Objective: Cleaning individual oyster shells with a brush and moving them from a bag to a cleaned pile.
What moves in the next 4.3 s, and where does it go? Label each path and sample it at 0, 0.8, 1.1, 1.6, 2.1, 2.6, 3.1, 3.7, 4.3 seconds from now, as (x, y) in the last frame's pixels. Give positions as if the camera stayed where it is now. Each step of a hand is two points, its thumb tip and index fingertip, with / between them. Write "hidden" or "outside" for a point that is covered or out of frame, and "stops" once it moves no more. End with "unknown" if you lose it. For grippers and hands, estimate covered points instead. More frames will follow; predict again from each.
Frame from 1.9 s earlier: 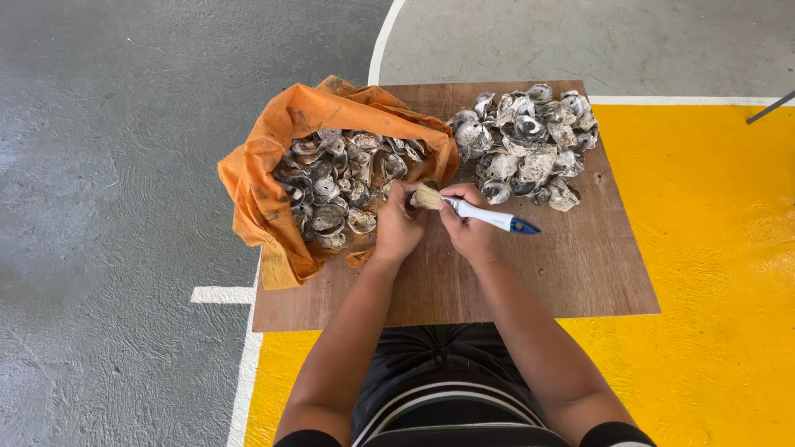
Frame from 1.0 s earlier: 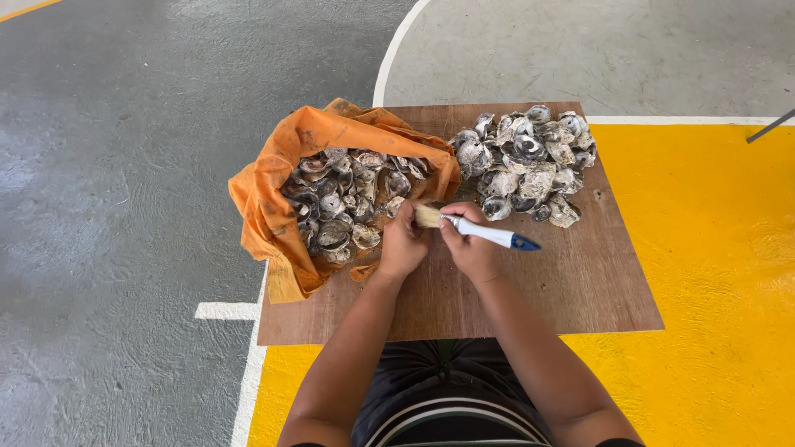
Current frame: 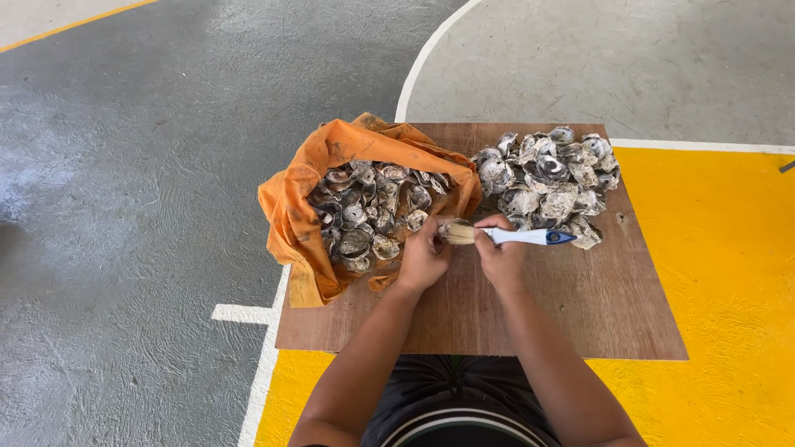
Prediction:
white paintbrush with blue tip: (507, 236) (503, 239) (531, 247) (518, 244) (514, 243) (503, 239) (505, 238) (527, 235) (520, 243)
right hand: (475, 230)/(477, 230) (470, 233)/(473, 229) (495, 228)/(499, 227) (478, 230)/(480, 230) (476, 233)/(477, 233) (469, 233)/(472, 231) (474, 232)/(477, 231) (493, 229)/(495, 228) (484, 230)/(485, 233)

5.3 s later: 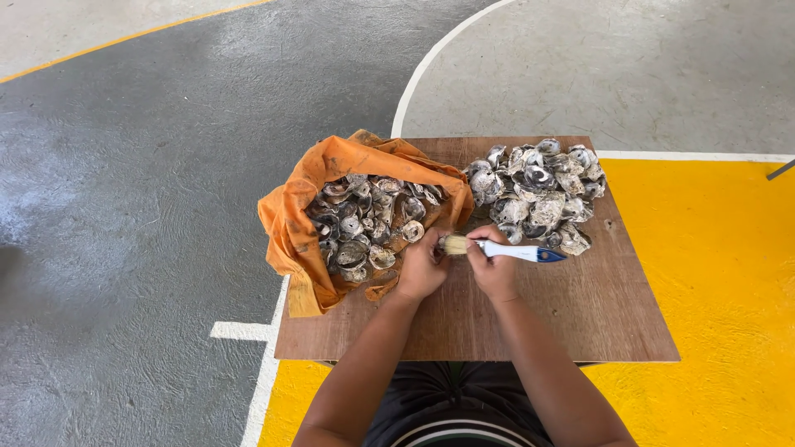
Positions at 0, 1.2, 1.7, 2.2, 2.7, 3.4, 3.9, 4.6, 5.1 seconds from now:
white paintbrush with blue tip: (503, 250) (514, 248) (529, 247) (521, 234) (528, 237) (510, 239) (514, 234) (519, 236) (518, 245)
right hand: (466, 242)/(469, 242) (479, 237)/(482, 236) (491, 232)/(493, 233) (491, 233)/(492, 232) (495, 229)/(495, 229) (476, 234)/(477, 235) (481, 232)/(481, 232) (482, 229)/(482, 230) (479, 234)/(478, 233)

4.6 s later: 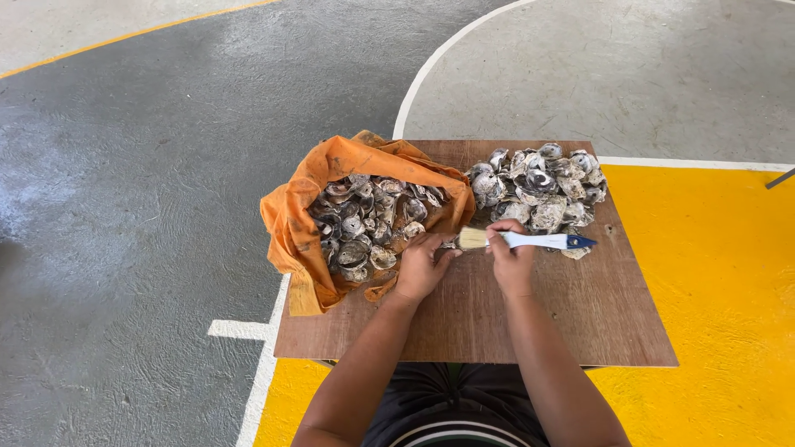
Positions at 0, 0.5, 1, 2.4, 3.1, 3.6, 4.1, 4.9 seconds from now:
white paintbrush with blue tip: (525, 240) (524, 249) (512, 252) (492, 255) (522, 250) (522, 252) (519, 251) (528, 243)
right hand: (489, 231)/(488, 233) (485, 237)/(484, 236) (471, 247)/(472, 243) (460, 245)/(464, 239) (488, 237)/(492, 230) (486, 238)/(490, 231) (477, 243)/(478, 238) (490, 234)/(491, 231)

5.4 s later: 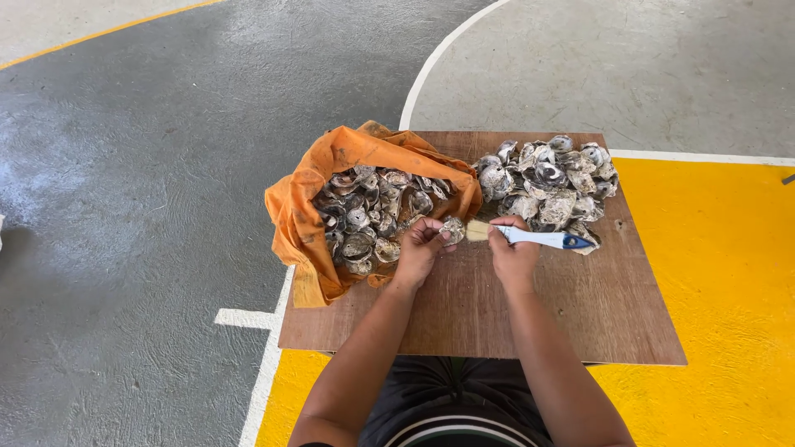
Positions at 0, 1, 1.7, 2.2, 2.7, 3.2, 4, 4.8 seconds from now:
white paintbrush with blue tip: (529, 237) (531, 241) (515, 236) (513, 237) (514, 234) (511, 233) (506, 229) (515, 237)
left hand: (447, 232)/(445, 229) (448, 236)/(445, 211) (451, 240)/(454, 221) (448, 244)/(450, 226) (445, 238)/(444, 227) (446, 238)/(439, 233) (448, 238)/(446, 219) (453, 240)/(452, 223)
right hand: (491, 230)/(491, 226) (489, 232)/(490, 227) (478, 232)/(477, 225) (474, 232)/(474, 229) (476, 231)/(479, 226) (477, 230)/(480, 227) (472, 229)/(472, 226) (479, 229)/(483, 226)

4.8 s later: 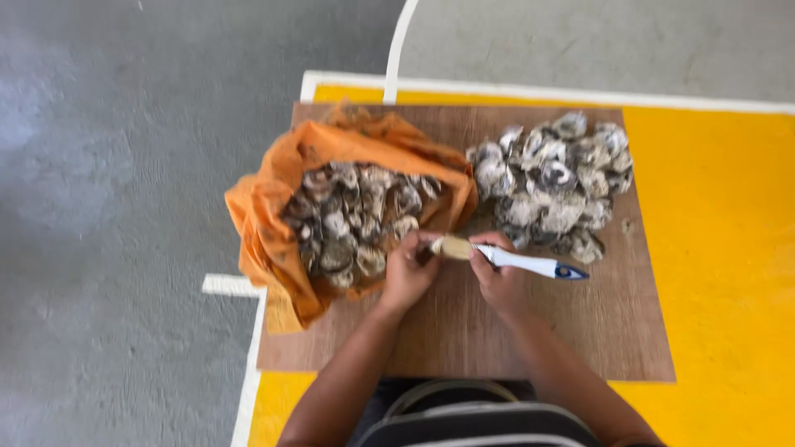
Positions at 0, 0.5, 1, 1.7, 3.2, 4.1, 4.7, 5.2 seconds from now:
white paintbrush with blue tip: (512, 260) (522, 258) (499, 269) (535, 262) (515, 272) (523, 270) (524, 287) (513, 296)
oyster shell: (439, 247) (433, 239) (427, 244) (448, 250) (449, 249) (447, 253) (451, 256) (455, 257)
left hand: (441, 257)/(440, 239) (432, 251)/(426, 228) (429, 256)/(428, 231) (445, 261)/(444, 235) (456, 272)/(450, 233) (448, 272)/(450, 235) (447, 251)/(451, 243) (440, 250)/(446, 250)
right hand: (472, 250)/(475, 245) (477, 243)/(480, 239) (454, 257)/(459, 245) (491, 249)/(494, 246) (474, 253)/(477, 249) (483, 253)/(487, 249) (484, 266)/(487, 258) (468, 279)/(473, 267)

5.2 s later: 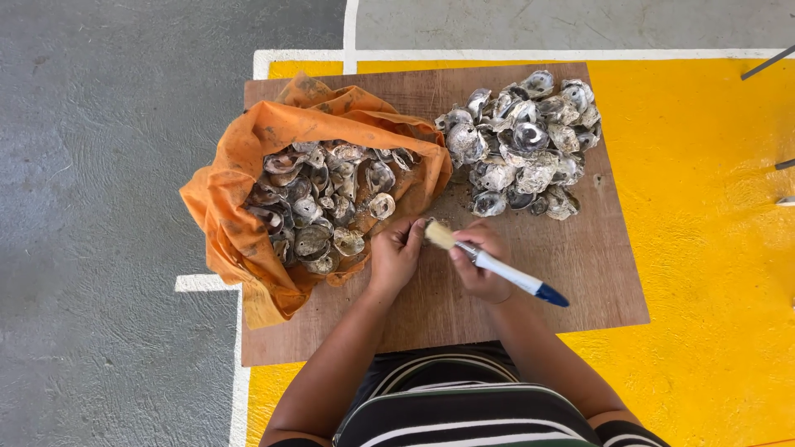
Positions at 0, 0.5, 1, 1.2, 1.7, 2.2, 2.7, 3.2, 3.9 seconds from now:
white paintbrush with blue tip: (496, 266) (487, 262) (514, 268) (542, 271) (498, 241) (506, 242) (500, 258) (481, 264) (506, 241)
oyster shell: (436, 228) (432, 221) (426, 235) (395, 249) (422, 226) (419, 230) (425, 230) (425, 232) (427, 225)
left hand: (420, 222)/(426, 222) (416, 220)/(426, 211) (410, 233)/(420, 227) (381, 249)/(388, 241) (411, 219)/(418, 221) (407, 220)/(415, 218) (413, 221)/(421, 218) (414, 223)/(422, 220) (422, 226)/(424, 221)
right hand: (449, 251)/(454, 239) (443, 247)/(447, 237) (467, 249)/(474, 241) (499, 245)/(506, 240) (459, 227)/(462, 222) (460, 223)/(465, 218) (449, 245)/(453, 243) (437, 249)/(441, 247) (462, 222)/(467, 215)

